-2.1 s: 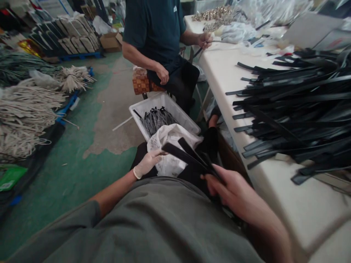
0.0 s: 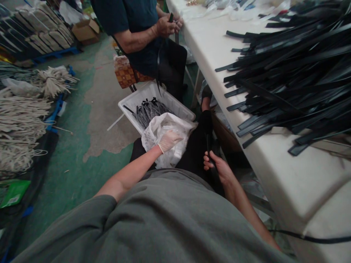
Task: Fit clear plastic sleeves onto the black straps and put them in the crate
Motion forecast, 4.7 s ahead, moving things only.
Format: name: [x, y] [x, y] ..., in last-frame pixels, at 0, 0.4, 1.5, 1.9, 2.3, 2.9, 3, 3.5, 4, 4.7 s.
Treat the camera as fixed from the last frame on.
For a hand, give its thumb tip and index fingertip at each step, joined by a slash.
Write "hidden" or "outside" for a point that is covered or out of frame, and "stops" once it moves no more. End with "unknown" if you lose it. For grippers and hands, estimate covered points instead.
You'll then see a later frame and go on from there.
bunch of black straps: [211, 155] [204, 134] [167, 133] [179, 137] [171, 146] [165, 142] [164, 141] [158, 136] [145, 139] [148, 142]
clear plastic sleeve: hidden [117, 84] [137, 156] [136, 146] [137, 142] [133, 140] [133, 140] [136, 141] [120, 142] [118, 144]
left hand: [181, 140]/[183, 140] [94, 27]/[96, 22] [159, 153]/[165, 158] [152, 135]/[153, 140] [148, 130]/[150, 133] [138, 128]/[142, 131] [138, 128]/[143, 132] [148, 134]/[150, 136] [136, 143]/[144, 145] [138, 143]/[145, 145]
right hand: [209, 151]/[206, 154] [200, 139]/[196, 143] [164, 142]/[162, 144] [175, 145]/[175, 156] [169, 155]/[172, 162] [163, 151]/[167, 157] [163, 150]/[167, 156] [157, 146]/[161, 151] [149, 150]/[154, 154] [154, 151]/[160, 156]

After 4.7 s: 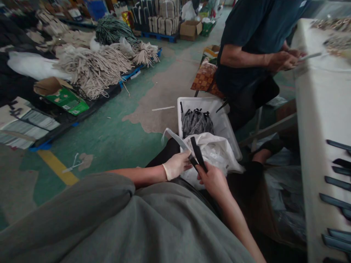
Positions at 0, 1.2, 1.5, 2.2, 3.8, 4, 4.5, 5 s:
bunch of black straps: [198, 155] [234, 168] [217, 164] [269, 160] [238, 171] [230, 176] outside [296, 189]
clear plastic sleeve: [173, 136] [189, 147] [192, 162] [197, 187] [222, 187] [220, 186] [205, 187] [209, 128]
black strap: [185, 149] [193, 160] [199, 165] [211, 160] [222, 181] [219, 179] [204, 162] [212, 126]
left hand: [190, 148]/[192, 153] [194, 153]/[200, 158] [194, 158]/[201, 164] [211, 163]/[212, 166] [232, 190]/[236, 182] [238, 192]/[237, 188] [217, 151]/[214, 158] [224, 124]/[216, 125]
right hand: [198, 166]/[199, 175] [217, 172]/[213, 165] [206, 174]/[201, 170] [251, 162]/[239, 152] [231, 176]/[225, 174] [231, 181]/[224, 179] [311, 180]/[304, 170] unknown

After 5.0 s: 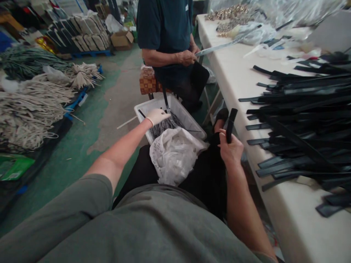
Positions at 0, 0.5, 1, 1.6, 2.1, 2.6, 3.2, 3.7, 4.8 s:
bunch of black straps: [228, 146] [210, 155] [184, 158] [191, 142] [190, 149] [187, 154] [200, 163] [196, 151] [193, 159]
clear plastic sleeve: hidden hidden [170, 165] [177, 166] [180, 163] [183, 169] [148, 99] [169, 159] [165, 156]
left hand: [171, 116]/[166, 120] [174, 145]/[171, 150] [164, 171]/[167, 173] [180, 172]/[177, 175] [184, 166]/[180, 166] [188, 178]/[184, 178] [100, 49]/[136, 33] [169, 150]/[171, 155] [170, 151]/[172, 154]

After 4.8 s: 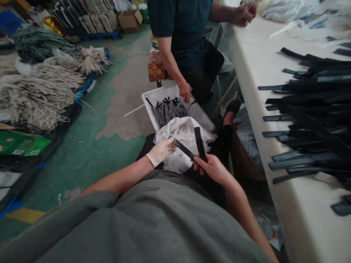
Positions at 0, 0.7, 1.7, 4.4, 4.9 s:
bunch of black straps: [201, 148] [179, 139] [180, 145] [257, 129] [262, 108]
clear plastic sleeve: [172, 142] [151, 130] [147, 140] [192, 153] [187, 97]
black strap: [186, 150] [163, 139] [167, 148] [198, 151] [178, 90]
left hand: [178, 139]/[180, 141] [168, 142]/[171, 146] [166, 145]/[172, 149] [187, 153]/[189, 143] [148, 60]/[159, 64]
right hand: [191, 155]/[191, 160] [175, 150]/[177, 159] [176, 154]/[182, 164] [220, 142]/[215, 144] [240, 115]/[235, 115]

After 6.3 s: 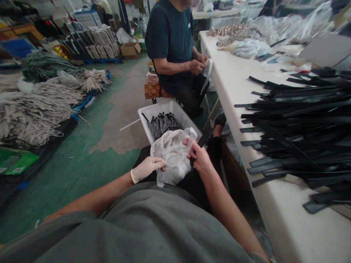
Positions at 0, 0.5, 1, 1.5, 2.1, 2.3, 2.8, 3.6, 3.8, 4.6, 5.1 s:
bunch of black straps: [203, 142] [202, 139] [185, 145] [186, 146] [187, 142] [188, 146] [173, 166] [163, 159] [160, 159] [160, 159] [172, 165]
clear plastic sleeve: [178, 151] [167, 153] [175, 154] [165, 159] [153, 165] [136, 125] [135, 141] [145, 154] [144, 154] [141, 152] [137, 151]
black strap: hidden hidden hidden hidden hidden hidden hidden hidden [158, 166] [152, 161] [157, 164]
left hand: [166, 163]/[166, 170] [156, 155]/[157, 155] [176, 157]/[178, 153] [159, 165]/[164, 164] [150, 164]/[149, 164] [114, 97]/[124, 104] [150, 155]/[152, 156] [158, 156]/[158, 159] [154, 156]/[153, 159] [152, 159]/[153, 160] [149, 157]/[148, 159]
right hand: [190, 139]/[186, 140] [186, 144]/[186, 138] [174, 159]/[176, 158] [178, 160]/[179, 160] [177, 154]/[178, 153] [182, 152]/[176, 156] [171, 170]/[168, 181] [159, 167]/[160, 175] [161, 169]/[163, 177] [157, 166]/[158, 175] [169, 171]/[173, 178]

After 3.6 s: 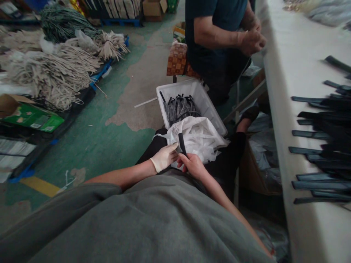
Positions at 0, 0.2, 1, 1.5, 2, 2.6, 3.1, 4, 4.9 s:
bunch of black straps: [183, 146] [180, 146] [180, 146] [192, 154] [182, 144] [190, 150] [202, 155] [227, 169] [194, 149]
clear plastic sleeve: [165, 137] [163, 138] [161, 135] [156, 133] [151, 121] [156, 134] [160, 135] [153, 114] [170, 132]
black strap: hidden [177, 153] [171, 147] [176, 150] [171, 143] [177, 151] [182, 153] [171, 147] [179, 156]
left hand: [178, 142]/[177, 146] [173, 141]/[171, 144] [171, 145]/[171, 146] [169, 142]/[167, 144] [170, 138]/[169, 140] [171, 141]/[170, 143] [169, 138]/[168, 141] [155, 111]/[156, 110] [169, 131]/[174, 129]
right hand: [177, 154]/[177, 162] [179, 157]/[180, 165] [177, 153]/[175, 162] [188, 160]/[190, 167] [184, 154]/[187, 162] [184, 156]/[188, 166] [196, 162]/[194, 159] [215, 174]/[208, 172] [192, 156]/[186, 152]

